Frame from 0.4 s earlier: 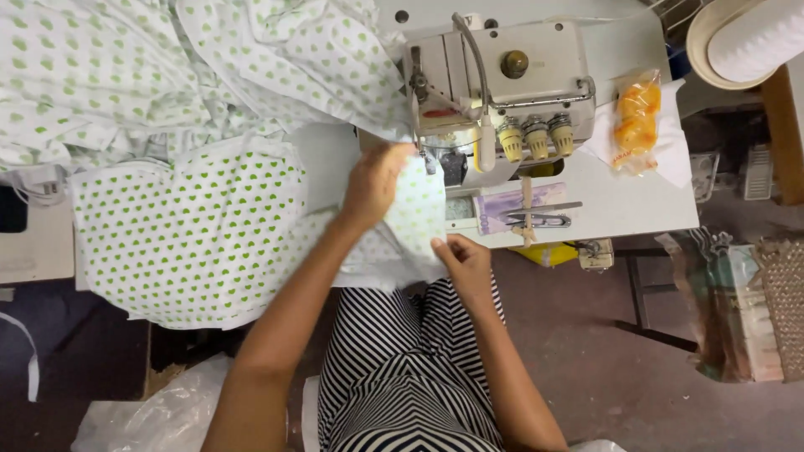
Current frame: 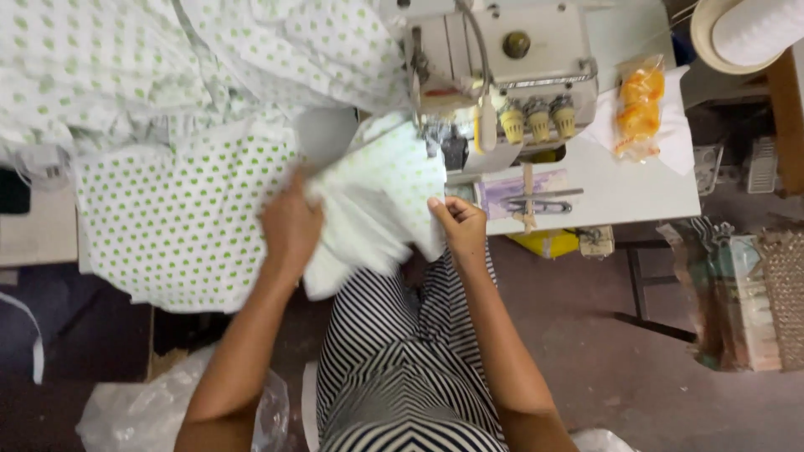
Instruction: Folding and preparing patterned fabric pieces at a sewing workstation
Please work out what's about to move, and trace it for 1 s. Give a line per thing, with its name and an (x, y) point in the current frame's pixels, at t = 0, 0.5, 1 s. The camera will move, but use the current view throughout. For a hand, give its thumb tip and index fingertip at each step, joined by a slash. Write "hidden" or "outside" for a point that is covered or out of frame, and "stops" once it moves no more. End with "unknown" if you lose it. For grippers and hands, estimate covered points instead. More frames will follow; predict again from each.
white fabric piece with green print: (377, 205) (408, 182) (385, 128)
left hand: (330, 198)/(317, 171) (415, 158)/(403, 119) (362, 84)/(355, 51)
right hand: (429, 202)/(430, 207) (433, 222)/(431, 228) (437, 175)/(446, 211)

